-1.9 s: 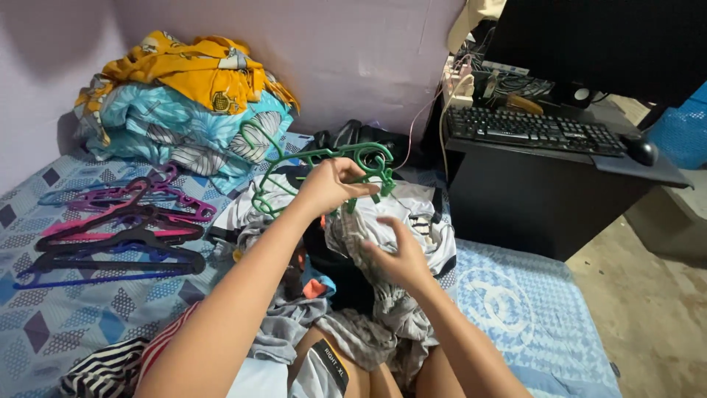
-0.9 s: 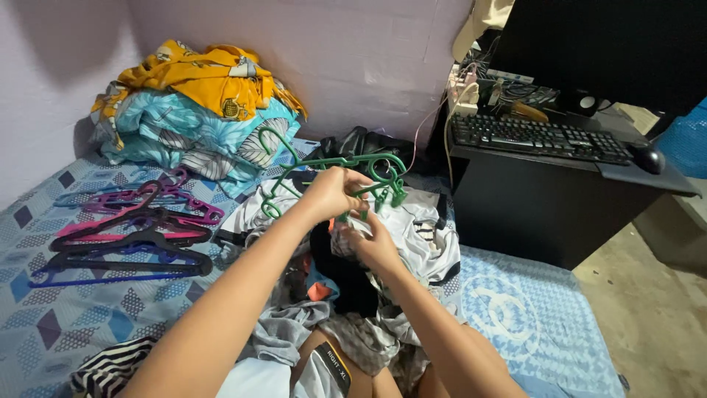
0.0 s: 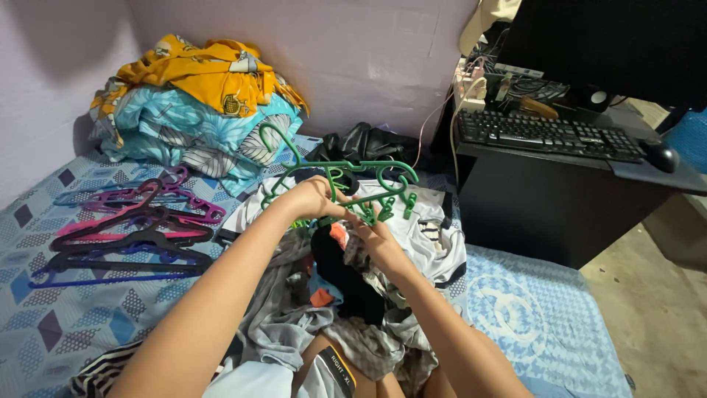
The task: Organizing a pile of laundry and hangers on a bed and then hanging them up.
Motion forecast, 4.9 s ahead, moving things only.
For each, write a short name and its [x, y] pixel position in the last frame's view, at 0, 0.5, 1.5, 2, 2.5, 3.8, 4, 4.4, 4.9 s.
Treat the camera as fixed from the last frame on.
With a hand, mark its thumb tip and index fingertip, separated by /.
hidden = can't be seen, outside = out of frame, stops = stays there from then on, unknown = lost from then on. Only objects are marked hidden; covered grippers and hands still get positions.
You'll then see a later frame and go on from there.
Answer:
green clip hanger: [337, 186] [340, 182] [329, 162] [351, 176] [337, 174] [390, 196] [370, 185] [326, 156] [315, 138]
left hand: [351, 221]/[345, 201] [363, 207]/[347, 200] [344, 196]/[335, 191] [351, 215]/[341, 193] [337, 220]/[324, 208] [329, 230]/[316, 207] [327, 234]/[316, 218] [317, 211]/[307, 211] [328, 198]/[306, 203]
right hand: [359, 225]/[352, 210] [344, 231]/[345, 224] [347, 235]/[351, 239] [323, 232]/[332, 230] [331, 230]/[333, 213] [333, 239]/[338, 231] [329, 246]/[335, 241] [327, 249]/[330, 249] [310, 249]/[311, 235]

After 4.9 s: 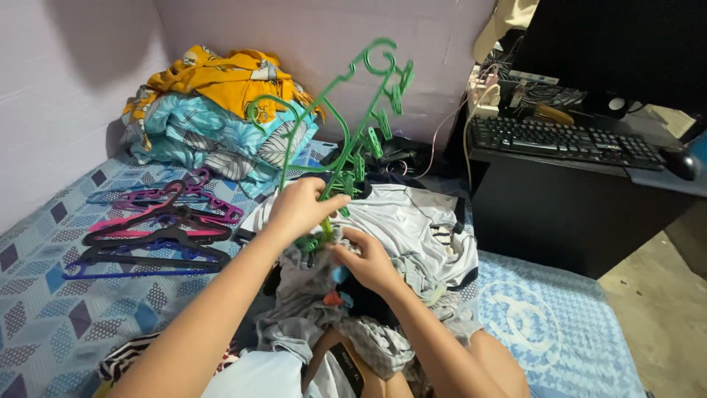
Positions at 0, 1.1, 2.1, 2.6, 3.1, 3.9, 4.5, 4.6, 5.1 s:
green clip hanger: [337, 144] [285, 115] [259, 122] [187, 229] [138, 232] stops
bundle of gray shorts and socks: [356, 294] [357, 295] [364, 285] [385, 287] [383, 283] [378, 275] [208, 306] [208, 350] [193, 338]
left hand: [349, 202]/[326, 207] [355, 183]/[291, 154] [325, 208]/[292, 154] [250, 275]/[217, 247] [278, 241]/[241, 204] [349, 288]/[334, 250] [193, 360]/[172, 298] outside/[208, 364] [299, 361]/[281, 321]
right hand: [329, 251]/[331, 238] [324, 266]/[334, 236] [353, 254]/[354, 264] [418, 284]/[415, 276] unknown

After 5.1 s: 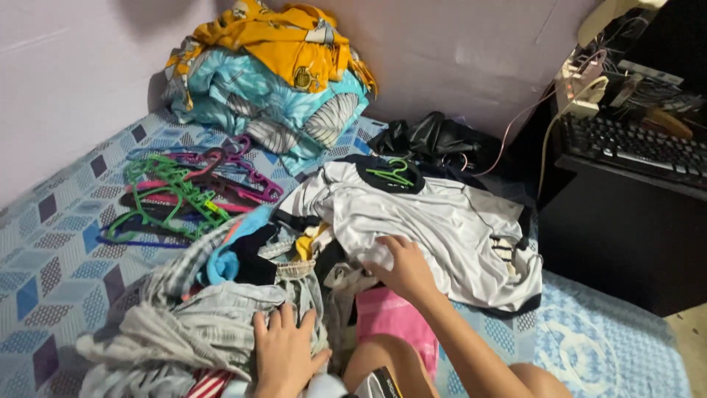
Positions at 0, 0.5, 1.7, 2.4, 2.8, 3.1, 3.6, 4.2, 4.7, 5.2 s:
white jersey with black trim: [420, 227] [420, 227] [391, 228] [425, 242] [426, 289] [424, 293] [426, 286] [441, 297] [450, 286] [430, 272]
light green plastic hanger: [391, 175] [391, 175] [379, 172] [424, 258] [421, 306] [426, 332] [435, 328] [451, 283] [365, 250] [166, 205]
pink cloth: [395, 321] [411, 309] [439, 300] stops
left hand: [326, 354]/[311, 308] [321, 339]/[307, 303] [359, 305]/[360, 294] [374, 262]/[300, 229] [330, 251]/[323, 251] [340, 270]/[333, 273] [309, 249]/[298, 244] [346, 276]/[339, 252] [366, 297]/[374, 293] [246, 200]/[194, 202]
right hand: [365, 270]/[372, 248] [393, 329]/[385, 298] [386, 191]/[397, 178] [434, 274]/[445, 268] [431, 317]/[430, 298] [436, 339]/[435, 320] [466, 349]/[462, 335] [494, 323]/[481, 315] [426, 266]/[408, 249] [397, 328]/[410, 305]

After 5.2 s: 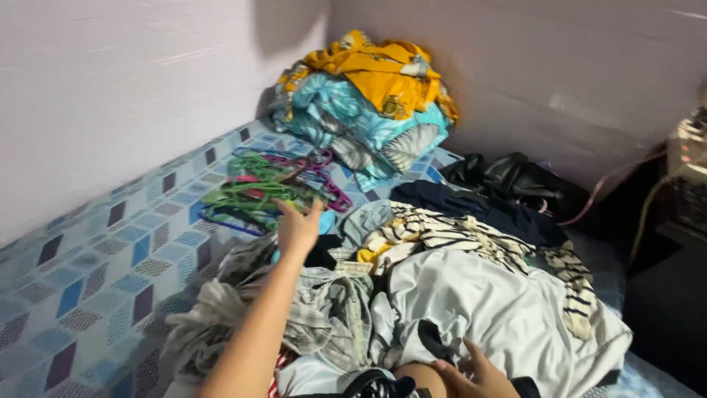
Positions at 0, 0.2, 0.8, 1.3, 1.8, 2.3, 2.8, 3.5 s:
white jersey with black trim: [486, 315] [495, 323] [367, 342] [331, 334] [226, 273] stops
light green plastic hanger: [260, 199] [239, 198] stops
navy and cream striped sweater: [475, 227] [475, 227] [475, 227] [471, 236] [425, 355] [419, 371] [435, 380] [435, 383]
black plastic hanger: hidden hidden [478, 199] [478, 199] [448, 326] [447, 314] [472, 309] [500, 244]
left hand: [322, 207]/[279, 200] [407, 338]/[412, 262] [332, 342]/[339, 316] [259, 281]/[250, 241] [392, 312]/[394, 320] [413, 323]/[383, 267] [407, 271]/[409, 261] [453, 374]/[448, 359]
right hand: [442, 365]/[458, 346] [459, 365]/[460, 368] [497, 289]/[483, 290] [495, 263]/[497, 259] outside [460, 341]/[469, 337] [521, 356]/[523, 343] [533, 312]/[517, 299]

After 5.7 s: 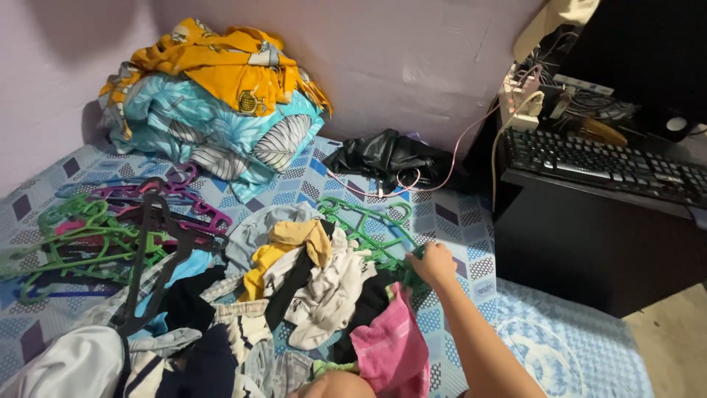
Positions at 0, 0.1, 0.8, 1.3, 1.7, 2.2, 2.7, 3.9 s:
green clip hanger: [370, 232] [374, 234] [384, 173] [389, 196] [329, 228] [327, 255] [313, 252] [305, 246]
pink cloth: [393, 345] [393, 345] [419, 393] outside outside [459, 367] [443, 366] [423, 390]
off-white socks: [331, 293] [331, 293] [367, 268] [413, 338] [322, 342] [373, 369] [356, 358] [345, 342]
mustard yellow socks: [289, 245] [289, 245] [274, 257] [296, 316] [250, 365] outside outside outside
right hand: [408, 255]/[425, 247] [411, 247]/[424, 245] [509, 221]/[501, 222] [515, 222]/[523, 210] [459, 248]/[467, 227] [469, 296]/[462, 259] [447, 291]/[436, 282] [375, 321]/[385, 281]

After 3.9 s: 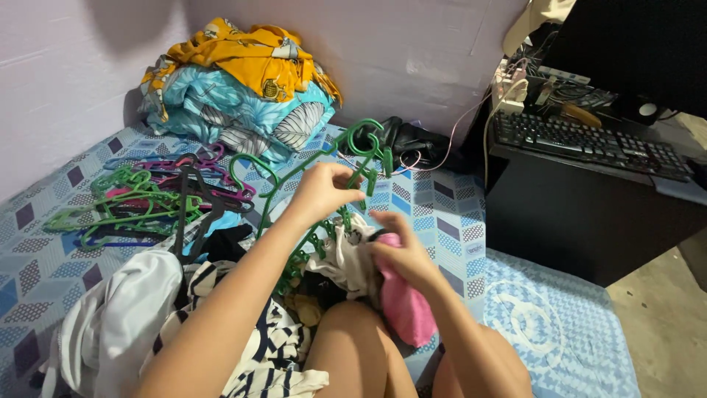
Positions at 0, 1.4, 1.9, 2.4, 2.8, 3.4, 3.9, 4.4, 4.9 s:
green clip hanger: [315, 188] [311, 185] [319, 186] [311, 156] [351, 174] [359, 159] [338, 136] [354, 150] [371, 114]
pink cloth: [405, 298] [424, 290] [394, 294] [433, 295] [407, 295] [416, 286] [414, 286] [409, 284] [407, 287]
off-white socks: [345, 256] [359, 256] [345, 257] [371, 249] [357, 270] [367, 260] [365, 261] [365, 263] [361, 268]
mustard yellow socks: [304, 307] [306, 303] [311, 296] [315, 290] [316, 297] [317, 290] [323, 281] [325, 285] [315, 257]
left hand: [363, 197]/[358, 184] [347, 201]/[342, 197] [345, 224]/[330, 217] [345, 192]/[323, 197] [370, 205]/[353, 188] [361, 210]/[357, 211] [358, 180]/[351, 187] [359, 214]/[354, 205] [369, 182]/[364, 167]
right hand: [369, 245]/[377, 218] [389, 225]/[389, 232] [350, 243]/[358, 230] [388, 237]/[395, 226] [355, 242]/[356, 231] [367, 235]/[365, 228] [366, 239]/[364, 228] [359, 238]/[369, 231] [356, 243]/[365, 203]

